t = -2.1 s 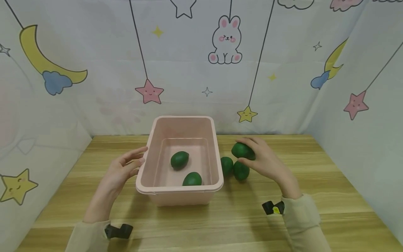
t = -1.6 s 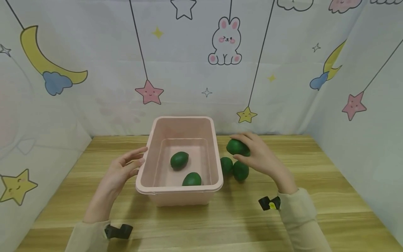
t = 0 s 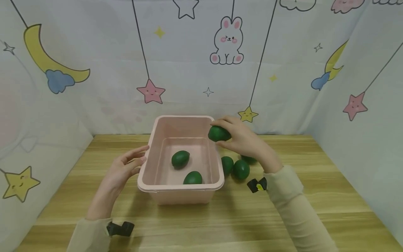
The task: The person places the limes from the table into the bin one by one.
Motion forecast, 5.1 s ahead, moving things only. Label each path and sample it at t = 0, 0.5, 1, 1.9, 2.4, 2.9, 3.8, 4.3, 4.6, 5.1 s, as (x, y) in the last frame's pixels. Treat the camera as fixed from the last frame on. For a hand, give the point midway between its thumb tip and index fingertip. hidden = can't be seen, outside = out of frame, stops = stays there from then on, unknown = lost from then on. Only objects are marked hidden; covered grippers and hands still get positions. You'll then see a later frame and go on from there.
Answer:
green lime: (219, 134) (210, 133) (201, 130) (193, 130) (188, 132) (184, 135) (182, 139) (182, 142) (182, 143) (195, 173)
right hand: (210, 134) (202, 134) (195, 133) (186, 134) (181, 135) (178, 137) (178, 142) (178, 144) (179, 144) (182, 145)

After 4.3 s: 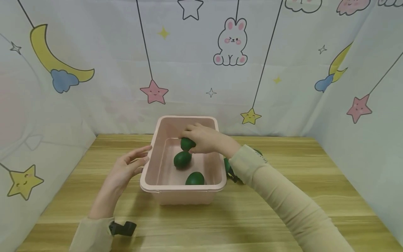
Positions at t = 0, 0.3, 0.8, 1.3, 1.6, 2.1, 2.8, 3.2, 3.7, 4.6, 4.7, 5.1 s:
green lime: (188, 143) (188, 144) (201, 176) stops
right hand: (181, 145) (182, 145) (185, 146) (187, 146) (188, 146) (189, 146) (193, 145) (196, 148) (199, 149) (209, 147) (211, 147) (218, 147)

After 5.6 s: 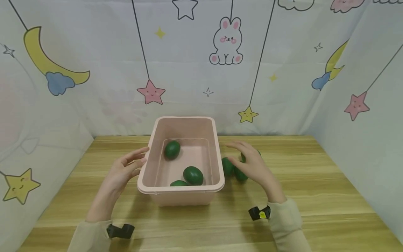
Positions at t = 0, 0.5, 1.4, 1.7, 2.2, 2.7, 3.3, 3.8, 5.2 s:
green lime: (241, 174) (241, 174) (241, 174) (241, 174) (240, 168) (241, 169) (241, 169) (243, 168) (246, 157)
right hand: (222, 150) (227, 155) (229, 162) (229, 165) (230, 167) (231, 168) (232, 169) (233, 168) (235, 157)

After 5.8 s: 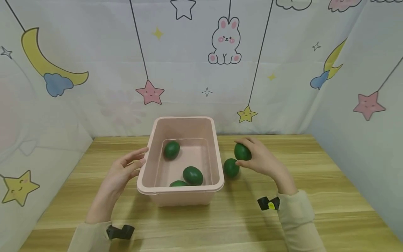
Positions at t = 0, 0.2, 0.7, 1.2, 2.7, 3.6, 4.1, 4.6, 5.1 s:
green lime: (242, 152) (241, 150) (236, 146) (232, 141) (210, 137) (197, 137) (187, 137) (182, 139) (180, 143)
right hand: (231, 151) (229, 150) (225, 146) (219, 143) (200, 140) (188, 141) (180, 142) (174, 145) (172, 148)

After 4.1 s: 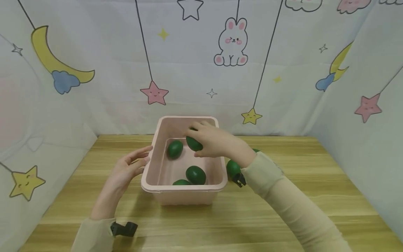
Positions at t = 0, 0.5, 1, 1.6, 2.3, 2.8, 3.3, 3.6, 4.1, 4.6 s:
green lime: (195, 142) (188, 145) (186, 148) (185, 150) (171, 174) stops
right hand: (185, 145) (179, 148) (177, 152) (176, 154) (179, 155) (182, 155) (181, 156) (181, 154) (184, 152) (187, 151)

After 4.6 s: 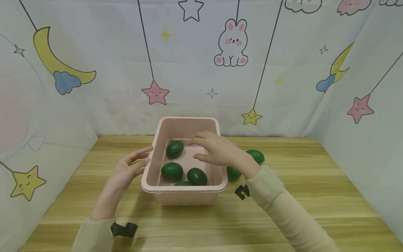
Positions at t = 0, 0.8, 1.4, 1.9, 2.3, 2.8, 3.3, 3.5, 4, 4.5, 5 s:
right hand: (188, 151) (192, 152) (198, 152) (202, 151) (212, 149) (219, 151) (224, 153) (225, 155) (226, 157) (226, 160) (224, 163)

